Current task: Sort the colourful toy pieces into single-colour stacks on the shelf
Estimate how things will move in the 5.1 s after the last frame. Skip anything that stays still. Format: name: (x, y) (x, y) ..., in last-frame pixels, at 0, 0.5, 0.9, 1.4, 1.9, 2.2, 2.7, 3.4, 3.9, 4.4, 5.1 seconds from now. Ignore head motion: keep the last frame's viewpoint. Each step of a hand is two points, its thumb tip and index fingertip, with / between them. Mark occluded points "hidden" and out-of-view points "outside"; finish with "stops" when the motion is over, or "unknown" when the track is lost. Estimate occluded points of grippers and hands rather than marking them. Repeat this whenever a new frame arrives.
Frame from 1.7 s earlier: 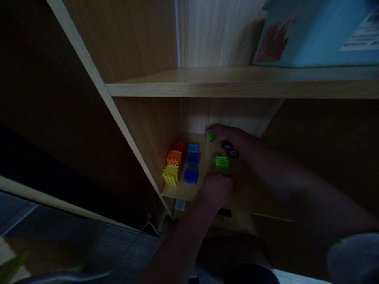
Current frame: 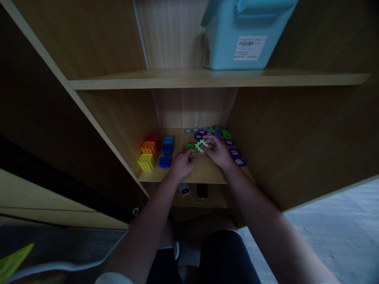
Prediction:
green toy piece: (201, 145) (196, 150) (193, 147) (196, 142) (191, 147) (191, 147) (193, 144) (192, 147) stops
left hand: (198, 155)/(197, 155) (193, 150)/(192, 154) (191, 148)/(191, 149) (183, 150)/(185, 146) (186, 148)/(188, 156) (186, 147)/(188, 156) (183, 149)/(185, 147) (185, 153)/(187, 149) stops
right hand: (201, 146)/(202, 139) (198, 150)/(199, 147) (196, 155)/(196, 144) (198, 147)/(199, 141) (195, 152)/(195, 142) (195, 153)/(197, 143) (196, 149)/(200, 142) (195, 151)/(197, 143) (195, 152)/(197, 143) (196, 154)/(198, 145) (199, 149)/(200, 145)

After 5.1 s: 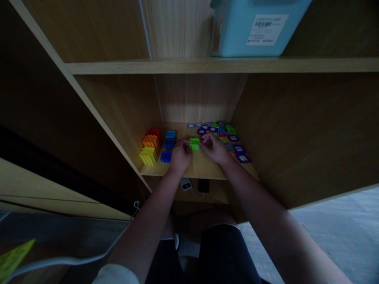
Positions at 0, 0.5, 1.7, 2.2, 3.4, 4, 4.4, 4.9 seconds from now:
green toy piece: hidden (212, 139) (191, 143) (198, 136) (195, 141) stops
left hand: (187, 147)/(190, 144) (187, 147)/(190, 143) (186, 140)/(189, 139) (183, 140)/(185, 139) (186, 145)/(189, 142) stops
right hand: (201, 144)/(203, 140) (208, 142)/(213, 140) (194, 151)/(194, 149) (200, 141)/(206, 136) (198, 144)/(201, 138) (203, 139)/(203, 137) (203, 139)/(202, 137) (209, 142)/(214, 139)

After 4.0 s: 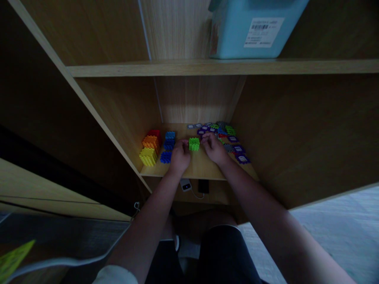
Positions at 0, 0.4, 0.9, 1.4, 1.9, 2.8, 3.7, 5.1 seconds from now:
green toy piece: (221, 140) (221, 140) (214, 141) (206, 137) (194, 142) stops
right hand: (203, 140)/(203, 138) (203, 140)/(202, 138) (209, 142)/(214, 140) (203, 141)/(207, 135) (195, 150)/(198, 143) (197, 149)/(201, 139) (197, 144)/(204, 136) (211, 136)/(210, 135)

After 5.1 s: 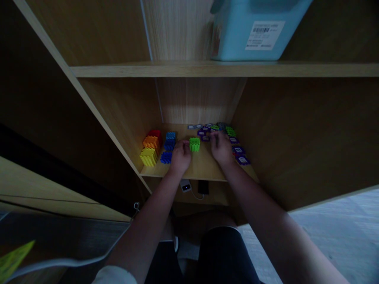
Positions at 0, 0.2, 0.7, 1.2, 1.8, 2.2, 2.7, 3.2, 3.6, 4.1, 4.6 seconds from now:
green toy piece: hidden hidden (208, 138) (200, 144) (194, 141) (201, 136) (196, 138) stops
left hand: (187, 143)/(190, 144) (187, 144)/(190, 143) (188, 144)/(191, 142) (197, 147)/(196, 148) (192, 145)/(189, 139) (189, 144)/(187, 138) (189, 146)/(187, 139) (190, 146)/(189, 141) (190, 146)/(190, 141) (188, 146)/(189, 141) (188, 153)/(188, 137)
right hand: (212, 137)/(211, 135) (216, 142)/(221, 140) (205, 141)/(208, 137) (201, 148)/(201, 142) (196, 150)/(195, 139) (202, 142)/(205, 138) (200, 143)/(203, 136) (198, 144)/(201, 138) (198, 144)/(201, 138) (219, 134)/(221, 135) (218, 134)/(225, 137)

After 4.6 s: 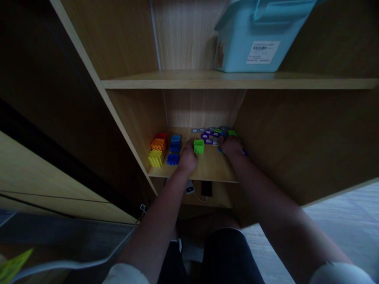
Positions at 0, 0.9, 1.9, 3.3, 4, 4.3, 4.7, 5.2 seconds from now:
green toy piece: hidden (200, 149) (198, 146) (200, 142) stops
left hand: (192, 155)/(193, 140) (197, 144)/(199, 148) (192, 144)/(193, 150) (192, 144)/(194, 144) stops
right hand: (221, 137)/(227, 140) (203, 150)/(198, 149) (198, 153)/(199, 149) (202, 146)/(208, 138) (210, 140)/(211, 137) (216, 134)/(216, 135) (212, 133)/(215, 135) (220, 126)/(220, 124)

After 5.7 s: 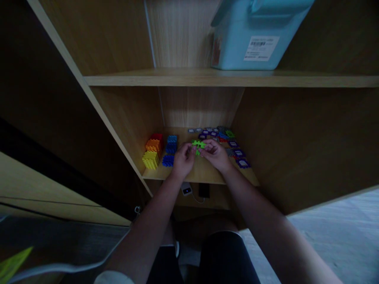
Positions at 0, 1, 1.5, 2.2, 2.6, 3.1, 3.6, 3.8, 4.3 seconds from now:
green toy piece: (230, 133) (230, 133) (230, 133) (230, 133) (230, 133) (230, 133) (223, 128) (220, 126) (194, 143)
left hand: (195, 147)/(195, 150) (192, 145)/(192, 154) (187, 144)/(189, 146) (189, 145)/(191, 146) stops
right hand: (199, 151)/(202, 145) (197, 154)/(198, 145) (201, 146)/(206, 138) (199, 146)/(203, 137) (199, 146)/(203, 137) (217, 136)/(216, 135) (221, 132)/(219, 133) (222, 133)/(219, 131) (199, 154)/(194, 150)

